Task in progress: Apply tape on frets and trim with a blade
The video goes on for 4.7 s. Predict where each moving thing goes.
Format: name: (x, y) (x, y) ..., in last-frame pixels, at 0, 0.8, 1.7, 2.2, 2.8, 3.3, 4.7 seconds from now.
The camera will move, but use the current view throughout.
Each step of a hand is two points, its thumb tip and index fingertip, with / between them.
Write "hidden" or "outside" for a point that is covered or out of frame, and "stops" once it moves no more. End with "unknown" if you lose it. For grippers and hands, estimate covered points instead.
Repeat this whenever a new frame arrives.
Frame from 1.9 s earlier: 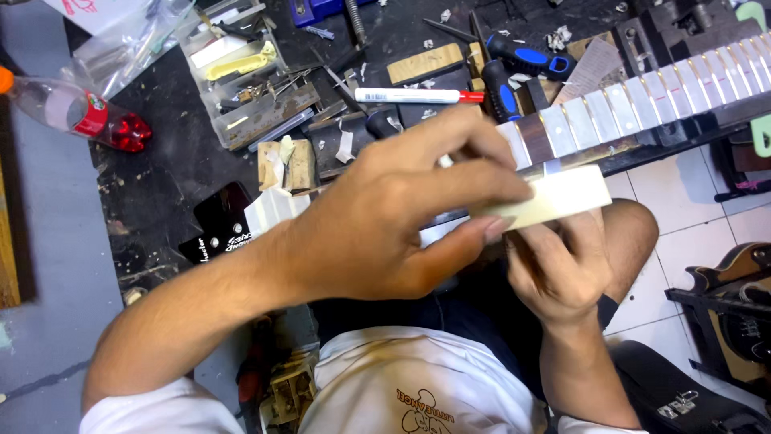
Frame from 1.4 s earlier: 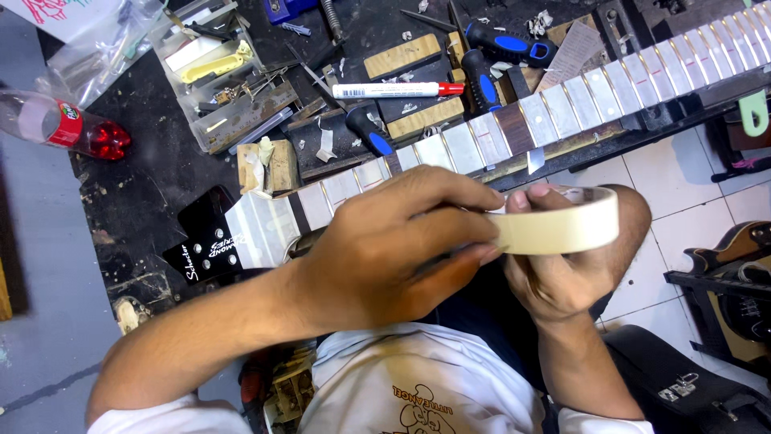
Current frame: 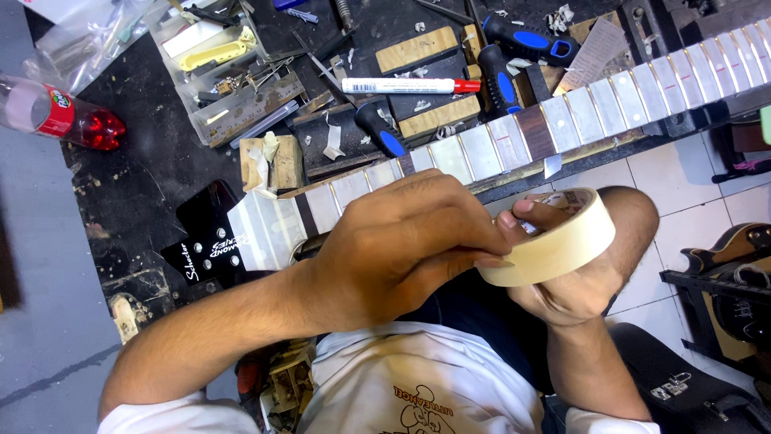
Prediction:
masking tape roll: (548, 239) (559, 223) (517, 273) (521, 281) (560, 243) (549, 240) (462, 271)
left hand: (493, 252)/(504, 247) (484, 237)/(488, 243) (499, 295)/(529, 263) (508, 304)/(531, 276) (495, 268)/(500, 252) (479, 243)/(487, 237) (424, 249)/(413, 256)
right hand: (493, 257)/(509, 224) (515, 229)/(511, 230) (573, 277)/(551, 275) (584, 272)/(554, 278) (580, 282)/(569, 274) (570, 295)/(552, 266) (485, 302)/(472, 286)

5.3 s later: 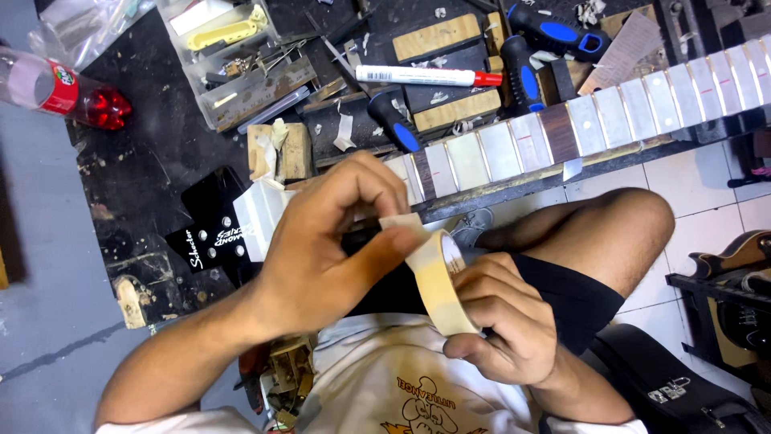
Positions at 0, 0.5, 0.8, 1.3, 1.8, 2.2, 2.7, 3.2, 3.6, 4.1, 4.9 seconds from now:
masking tape roll: (446, 285) (430, 277) (449, 264) (459, 250) (459, 250) (461, 250) (461, 251) (461, 251) (459, 252) (455, 248) (455, 239)
small metal blade: (572, 169) (572, 169) (572, 169) (572, 169) (572, 169) (572, 169) (572, 169) (572, 169) (572, 169) (572, 169) (607, 217)
left hand: (407, 224)/(398, 225) (411, 185)/(371, 144) (433, 151)/(427, 154) (442, 137)/(436, 137) (442, 137)/(435, 141) (443, 138)/(435, 142) (439, 137)/(433, 140) (438, 134)/(429, 141) (437, 138)/(426, 132) (448, 171)/(418, 153) (475, 273)/(453, 272)
right hand: (448, 352)/(458, 326) (428, 328)/(429, 306) (442, 317)/(446, 291) (457, 299)/(464, 275) (458, 298)/(462, 274) (458, 298)/(465, 273) (458, 297)/(465, 273) (458, 299)/(465, 273) (457, 298)/(464, 274) (454, 293)/(460, 271) (601, 222)/(628, 209)

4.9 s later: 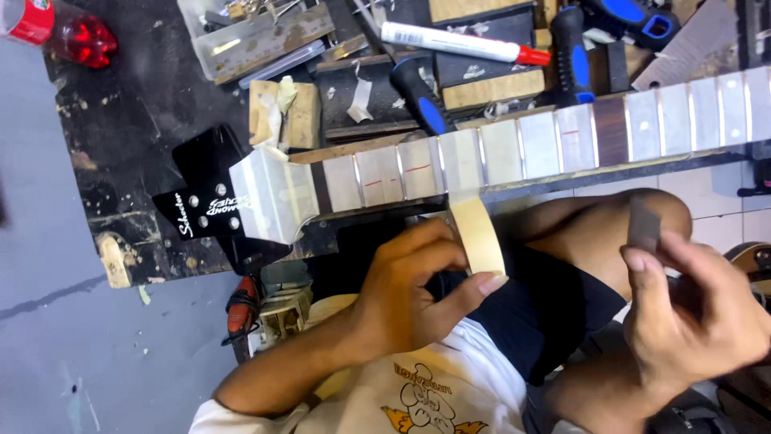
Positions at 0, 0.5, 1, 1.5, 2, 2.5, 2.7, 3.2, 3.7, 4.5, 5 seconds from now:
masking tape roll: (477, 239) (477, 255) (494, 306) (484, 299) (464, 294) (443, 304) (435, 299) (446, 293) (434, 280) (447, 283) (521, 298)
small metal blade: (643, 229) hidden hidden hidden hidden hidden hidden hidden (650, 165) stops
left hand: (497, 280)/(470, 273) (490, 271)/(450, 298) (506, 311)/(473, 324) (482, 310)/(438, 323) (466, 307)/(424, 320) (443, 316)/(405, 331) (436, 310)/(401, 326) (445, 304)/(409, 317) (432, 290)/(400, 305) (447, 316)/(417, 325) (517, 320)/(498, 290)
right hand: (635, 234)/(669, 223) (510, 206)/(512, 206) (552, 231)/(553, 222) (683, 164)/(656, 159) (561, 196)/(564, 171) (449, 201)/(452, 127) (460, 190)/(454, 125) (516, 159)/(521, 107) (461, 268)/(509, 255) (543, 358)/(555, 321) (545, 333)/(529, 315)

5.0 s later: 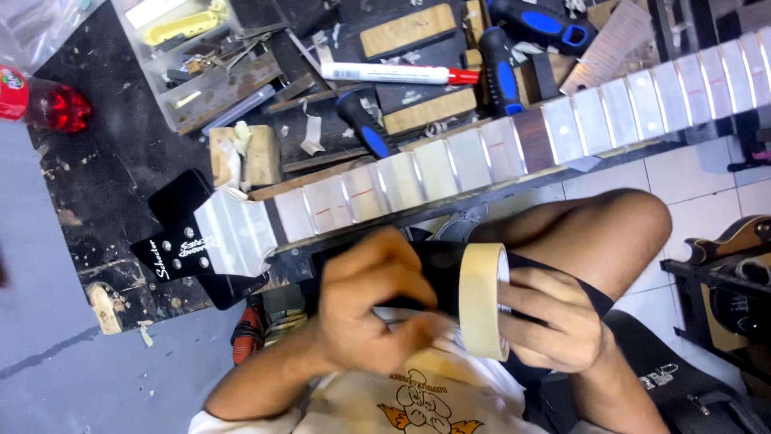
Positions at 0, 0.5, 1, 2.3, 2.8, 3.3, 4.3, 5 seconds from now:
masking tape roll: (484, 301) (533, 275) (549, 274) (547, 278) (551, 290) (579, 265) (566, 228) (566, 228)
left hand: (455, 326)/(444, 298) (534, 287)/(542, 254) (551, 300)/(548, 275) (539, 260)/(548, 232) (558, 269)/(542, 264) (531, 198)/(529, 207) (537, 89)/(511, 106) (537, 90)/(513, 107)
right hand: (508, 334)/(495, 317) (545, 307)/(527, 293) (552, 297)/(536, 284) (548, 296)/(528, 293) (546, 311)/(530, 305) (555, 341)/(563, 301) (605, 266)/(552, 263) (607, 270)/(551, 274)

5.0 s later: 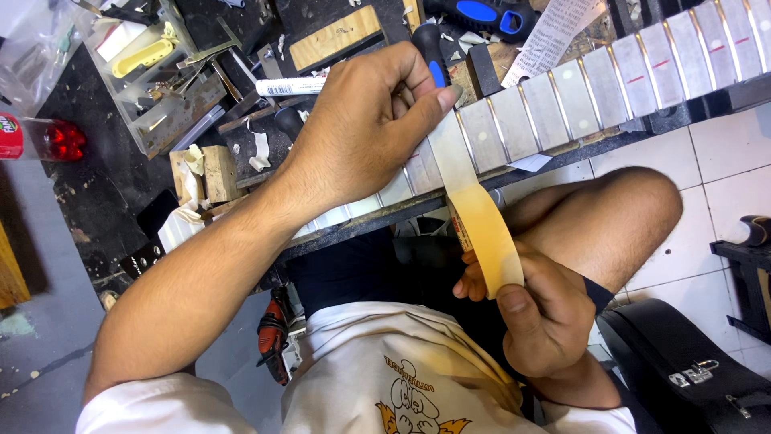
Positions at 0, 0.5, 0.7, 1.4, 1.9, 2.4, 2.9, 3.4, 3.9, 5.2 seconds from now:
left hand: (450, 94)/(425, 115) (450, 97)/(425, 115) (451, 97)/(425, 116) (449, 97)/(426, 114) (450, 96)/(427, 114) (482, 166)/(432, 130) (456, 101)/(419, 136) (457, 124)/(440, 142) (446, 99)/(412, 139) (498, 273)/(470, 277)
right hand: (515, 289)/(478, 288) (508, 297)/(472, 295) (505, 297)/(470, 292) (509, 293)/(475, 293) (514, 291)/(482, 295) (498, 281)/(475, 278) (497, 284)/(476, 273) (498, 281)/(478, 271) (499, 279)/(478, 270) (502, 197)/(484, 180)

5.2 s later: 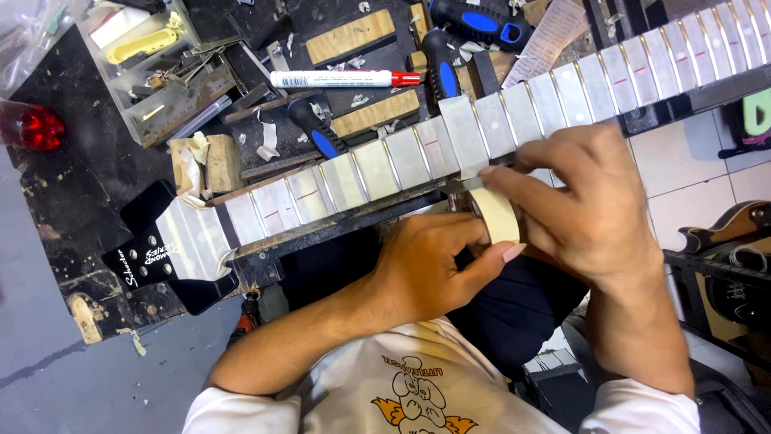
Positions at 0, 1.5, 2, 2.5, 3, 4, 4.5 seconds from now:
masking tape roll: (492, 221) (353, 69) (347, 74) (350, 74) (409, 104) (424, 101) outside
small metal blade: hidden (486, 146) (471, 140) (467, 147) (503, 231) (518, 239) (505, 164)
left hand: (510, 247)/(481, 255) (427, 135)/(400, 87) (414, 136)/(386, 87) (419, 141)/(391, 94) (452, 190)/(440, 150) (452, 169)/(452, 138) (422, 64)/(433, 4)
right hand: (510, 181)/(492, 167) (507, 176)/(511, 153) (484, 165)/(486, 131) (494, 174)/(481, 154) (527, 251)/(509, 232) (544, 255)/(529, 242) (511, 175)/(515, 158)

